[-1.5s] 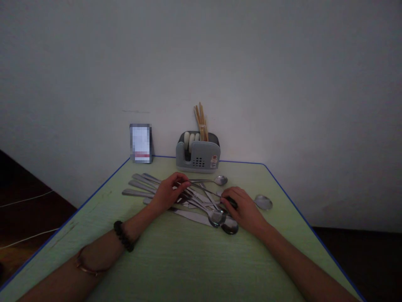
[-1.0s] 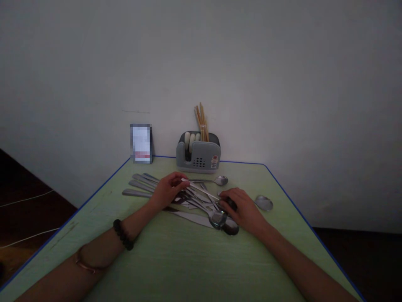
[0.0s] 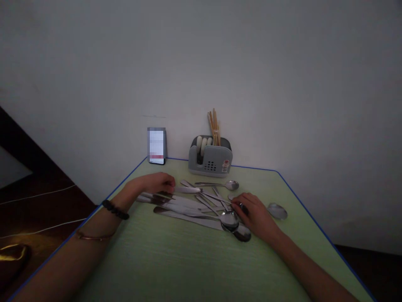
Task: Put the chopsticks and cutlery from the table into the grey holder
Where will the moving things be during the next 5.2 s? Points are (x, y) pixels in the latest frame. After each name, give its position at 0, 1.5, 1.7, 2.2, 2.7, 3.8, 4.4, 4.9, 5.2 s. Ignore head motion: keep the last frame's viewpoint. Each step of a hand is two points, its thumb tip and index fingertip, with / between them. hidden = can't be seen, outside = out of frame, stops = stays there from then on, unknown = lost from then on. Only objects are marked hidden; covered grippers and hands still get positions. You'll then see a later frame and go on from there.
steel table knife: (179, 190) (212, 147) (216, 156) (214, 146) (208, 151) (196, 123) (206, 139) (213, 139) (213, 138)
left hand: (173, 190)/(171, 192) (193, 124)/(188, 123) (197, 119)/(196, 124) (201, 125)/(205, 119) (198, 124)/(196, 123) (197, 106)/(191, 98) (210, 133)/(208, 133) (215, 135)/(213, 137) (211, 136)/(209, 137)
right hand: (234, 204)/(231, 205) (232, 166)/(234, 177) (218, 167)/(225, 182) (219, 155)/(218, 166) (211, 156)/(210, 167) (224, 163)/(229, 147) stops

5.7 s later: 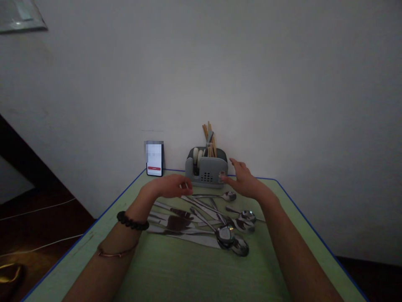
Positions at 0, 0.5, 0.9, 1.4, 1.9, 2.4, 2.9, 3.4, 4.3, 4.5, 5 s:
steel table knife: (208, 148) (208, 148) (208, 148) (208, 148) (208, 148) (208, 148) (208, 148) (208, 148) (208, 148) (208, 148) (198, 150)
steel table knife: (202, 206) (202, 206) (201, 210) (196, 203) (187, 189) (193, 170) (201, 174) (175, 136) (199, 149) (203, 148) (196, 150)
left hand: (192, 190)/(192, 191) (184, 202)/(188, 198) (181, 206)/(183, 203) (184, 196)/(182, 195) (186, 177)/(181, 175) (188, 154)/(179, 150) (192, 154)/(188, 144) (160, 115)/(161, 108) (203, 140)/(201, 138) (210, 144)/(204, 140) (201, 144)/(198, 137)
right hand: (223, 176)/(228, 159) (217, 197)/(217, 196) (215, 208)/(214, 202) (215, 210)/(214, 205) (206, 203)/(202, 192) (201, 184)/(201, 194) (202, 177)/(209, 190) (213, 177)/(210, 179) (218, 180)/(215, 181) stops

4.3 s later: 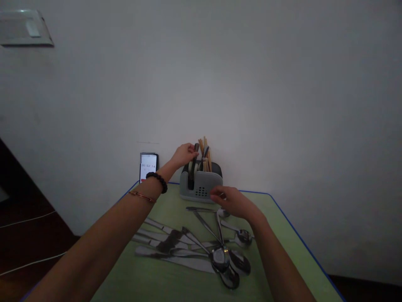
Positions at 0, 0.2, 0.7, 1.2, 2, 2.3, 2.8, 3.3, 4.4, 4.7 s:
steel table knife: (203, 162) (203, 162) (193, 164) (191, 164) (187, 164) stops
steel table knife: (194, 164) (198, 162) (191, 164) (188, 164) (183, 164) stops
steel table knife: hidden hidden hidden hidden hidden hidden hidden (148, 243) (136, 244) (136, 241)
large steel spoon: (206, 250) (206, 250) (206, 250) (206, 250) (206, 250) (206, 250) (206, 250) (215, 248) (216, 222) (206, 231)
left hand: (198, 154)/(196, 152) (205, 158)/(199, 153) (197, 157)/(194, 151) (192, 156)/(186, 157) (173, 169)/(171, 167) (179, 192)/(179, 190) (167, 240)/(179, 227) (187, 234)/(186, 230) (175, 234)/(181, 225) (174, 232)/(176, 223)
right hand: (212, 196)/(209, 197) (212, 197)/(209, 198) (211, 199)/(209, 201) (211, 200)/(209, 201) (210, 202)/(208, 202) (213, 220)/(206, 215) (214, 219)/(212, 218) (203, 254)/(198, 232) (211, 220)/(211, 202) (199, 236)/(197, 220)

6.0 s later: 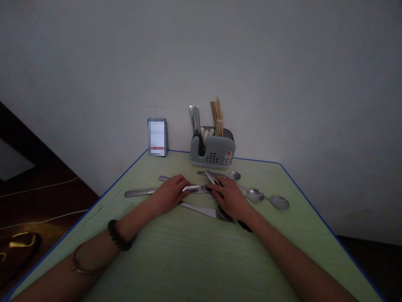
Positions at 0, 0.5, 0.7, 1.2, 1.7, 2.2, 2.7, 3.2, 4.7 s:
steel table knife: (160, 191) (159, 192) (159, 192) (159, 193) (154, 190) (152, 193) (171, 191) (172, 190) (182, 182)
steel table knife: (183, 190) (183, 190) (183, 190) (183, 190) (178, 186) (175, 185) (180, 186) hidden hidden
left hand: (189, 191)/(191, 187) (189, 193)/(192, 188) (190, 193)/(194, 187) (189, 194)/(197, 186) (183, 186)/(187, 181) (181, 184)/(184, 179) (189, 195)/(192, 188) (184, 191)/(183, 187) (177, 185)/(176, 183)
right hand: (213, 190)/(206, 185) (213, 190)/(206, 186) (213, 190)/(205, 188) (213, 192)/(209, 180) (219, 190)/(214, 176) (215, 194)/(208, 183) (212, 194)/(209, 186) (210, 194)/(206, 188) (216, 183)/(213, 187)

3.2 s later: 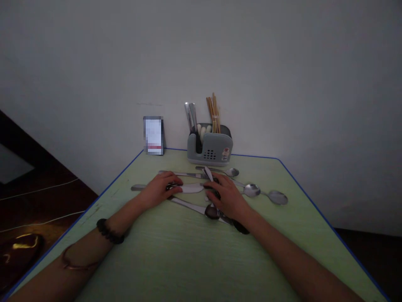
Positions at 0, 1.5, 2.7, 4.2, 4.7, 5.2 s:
steel table knife: (170, 188) (179, 180) (180, 181) (201, 133) (201, 129) (178, 93)
large steel spoon: (218, 188) (216, 187) (228, 199) (227, 190) stops
left hand: (182, 189)/(182, 185) (175, 183)/(173, 182) (176, 182)/(168, 181) (194, 115)/(188, 110) (190, 114)/(186, 115) (169, 74)/(166, 73)
right hand: (208, 192)/(204, 186) (214, 180)/(210, 184) (214, 187)/(217, 171) (218, 144)/(223, 158) (210, 136)/(210, 151) (225, 151)/(221, 154)

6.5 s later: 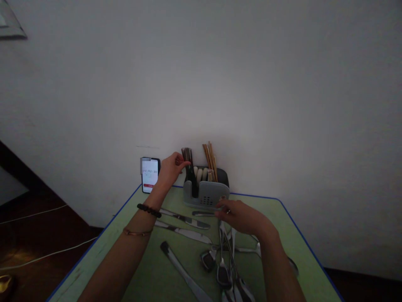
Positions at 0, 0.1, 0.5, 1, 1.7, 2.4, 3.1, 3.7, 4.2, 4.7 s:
steel table knife: (187, 277) (187, 277) (187, 277) (187, 277) (187, 277) (187, 277) (188, 287) (182, 285) (182, 271) (174, 267)
large steel spoon: (222, 258) (222, 258) (222, 258) (222, 258) (222, 258) (222, 258) (208, 254) (214, 247) (214, 245) (209, 245)
large steel spoon: (236, 273) (236, 273) (236, 273) (236, 273) (223, 290) (237, 284) (230, 292) stops
long steel spoon: (217, 247) (217, 247) (217, 247) (217, 247) (214, 250) (202, 255) (196, 259) stops
left hand: (191, 161)/(183, 162) (190, 161)/(183, 163) (188, 164)/(182, 166) (184, 226)/(184, 219) (196, 266)/(191, 258) (175, 264)/(180, 248) (153, 253)/(160, 249) (159, 274)/(171, 258) (165, 269)/(176, 260) (149, 256)/(157, 252)
right hand: (217, 213)/(215, 210) (217, 213)/(215, 210) (215, 213)/(214, 212) (207, 224)/(206, 220) (211, 270)/(212, 239) (232, 259)/(233, 234) (216, 274)/(205, 255) (219, 266)/(212, 245) (217, 264)/(218, 233) (210, 260)/(209, 233)

